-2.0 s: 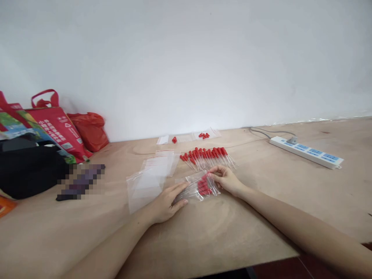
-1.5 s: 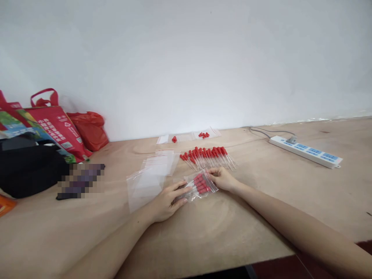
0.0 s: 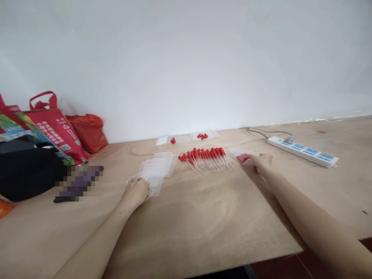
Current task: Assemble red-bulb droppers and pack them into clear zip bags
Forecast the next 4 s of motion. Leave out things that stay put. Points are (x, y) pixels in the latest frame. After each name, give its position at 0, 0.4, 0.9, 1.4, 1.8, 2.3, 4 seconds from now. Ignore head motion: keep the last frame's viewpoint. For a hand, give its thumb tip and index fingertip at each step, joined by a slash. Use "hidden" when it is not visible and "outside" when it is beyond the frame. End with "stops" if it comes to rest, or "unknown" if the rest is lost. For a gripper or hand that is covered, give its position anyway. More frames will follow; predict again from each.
clear zip bag: (145, 186) (173, 179) (189, 190) (190, 189) (189, 189) (188, 189) (192, 190)
red-bulb dropper: hidden hidden (221, 151) (220, 167) (213, 171) (201, 182) (195, 196)
left hand: (147, 182)/(143, 184) (168, 186)/(176, 177) (182, 213)/(191, 198) (192, 203)/(196, 187) (192, 203)/(195, 183) (191, 201)/(195, 181) (185, 203)/(192, 195)
right hand: (246, 154)/(255, 153) (224, 155)/(225, 157) (221, 151)/(221, 154) (215, 166)/(223, 153) (214, 165)/(217, 163) (204, 181)/(210, 177) unknown

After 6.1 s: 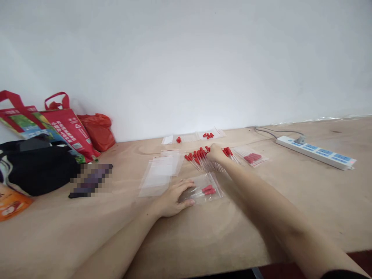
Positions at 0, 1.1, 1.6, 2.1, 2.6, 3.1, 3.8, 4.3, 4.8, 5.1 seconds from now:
red-bulb dropper: (209, 153) (208, 183) (200, 188) (200, 188) (200, 188) hidden hidden hidden hidden hidden
red-bulb dropper: hidden hidden hidden (209, 153) (223, 159) (217, 173) (203, 183) (201, 185) stops
left hand: (194, 203)/(197, 188) (194, 201)/(197, 181) (194, 202)/(197, 185) (194, 204)/(199, 187) (194, 203)/(200, 192) (194, 203)/(197, 179) (194, 202)/(198, 181) (193, 203)/(202, 192) stops
right hand: (208, 155)/(208, 150) (212, 179)/(215, 173) (216, 164)/(216, 165) (209, 156)/(208, 152) (219, 158)/(222, 145) (218, 168)/(220, 166) (209, 181)/(208, 185) (218, 159)/(217, 155) unknown

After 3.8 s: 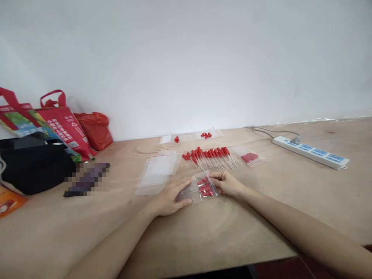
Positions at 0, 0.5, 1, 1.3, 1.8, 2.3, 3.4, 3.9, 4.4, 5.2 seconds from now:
clear zip bag: (198, 188) (198, 188) (198, 188) (199, 187) (198, 187) (198, 187) (234, 151) (247, 156) stops
clear zip bag: (152, 184) (152, 184) (152, 184) (152, 184) (152, 184) (152, 184) (149, 184) (149, 182) (192, 191) (195, 192)
red-bulb dropper: hidden hidden hidden (223, 165) (208, 173) (198, 180) hidden hidden hidden hidden
red-bulb dropper: hidden hidden hidden hidden hidden hidden hidden hidden (226, 155) (220, 169)
left hand: (191, 201)/(195, 180) (189, 202)/(199, 192) stops
right hand: (206, 180)/(205, 184) (215, 158)/(214, 155) unknown

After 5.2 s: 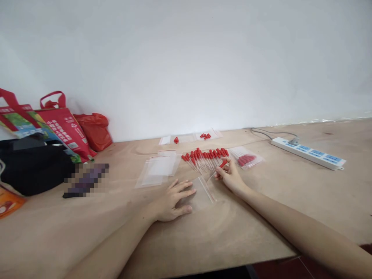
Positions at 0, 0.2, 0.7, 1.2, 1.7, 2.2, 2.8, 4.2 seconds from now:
red-bulb dropper: (219, 170) (221, 168) (218, 171) (204, 182) (206, 183) (200, 194) stops
red-bulb dropper: hidden hidden hidden hidden hidden hidden (211, 158) (208, 180)
right hand: (216, 167)/(222, 160) (218, 165)/(224, 159) (216, 167)/(221, 162) (208, 182)/(210, 180) (211, 182)/(212, 180) (212, 191)/(209, 192) (207, 160)/(208, 159) (210, 180)/(213, 175)

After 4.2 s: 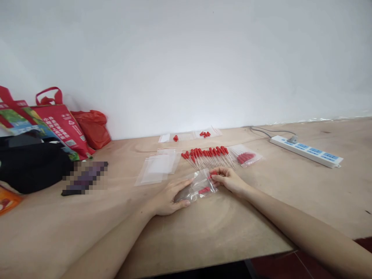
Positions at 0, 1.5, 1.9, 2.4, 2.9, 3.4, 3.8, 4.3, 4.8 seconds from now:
red-bulb dropper: (208, 177) (197, 189) (197, 189) hidden hidden hidden hidden hidden hidden
red-bulb dropper: hidden (222, 158) (217, 166) (205, 180) (195, 184) hidden hidden hidden hidden
red-bulb dropper: hidden hidden hidden hidden hidden hidden (208, 154) (218, 168) (213, 173)
left hand: (189, 203)/(194, 181) (192, 205)/(196, 187) (187, 200)/(192, 186) (187, 201)/(192, 181) (188, 201)/(193, 184) (187, 204)/(196, 194) (188, 203)/(197, 192) (189, 203)/(197, 191) (188, 202)/(194, 183)
right hand: (210, 177)/(213, 173) (218, 160)/(223, 145) (216, 164)/(221, 156) (209, 176)/(212, 173) (209, 175)/(210, 177) (196, 157)/(197, 152) (208, 154)/(209, 144) (216, 166)/(220, 158) (214, 168)/(217, 167)

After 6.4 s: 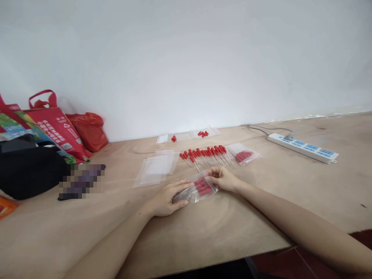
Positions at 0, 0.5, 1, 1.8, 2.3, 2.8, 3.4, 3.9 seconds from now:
clear zip bag: (196, 188) (198, 189) (197, 190) (197, 188) (197, 187) (197, 188) (199, 190) (210, 158)
red-bulb dropper: hidden hidden (195, 152) (214, 170) (206, 176) (198, 183) hidden hidden
left hand: (187, 203)/(193, 186) (186, 204)/(196, 193) (186, 205)/(196, 193) (187, 204)/(195, 190) (187, 204)/(194, 188) (188, 204)/(195, 188) (188, 206)/(196, 189) (179, 184)/(180, 170)
right hand: (204, 179)/(206, 179) (195, 159)/(195, 155) (196, 155)/(196, 149) (212, 170)/(215, 159) (208, 178)/(209, 174) (204, 183)/(208, 185) (205, 180)/(209, 179) (225, 150)/(226, 154)

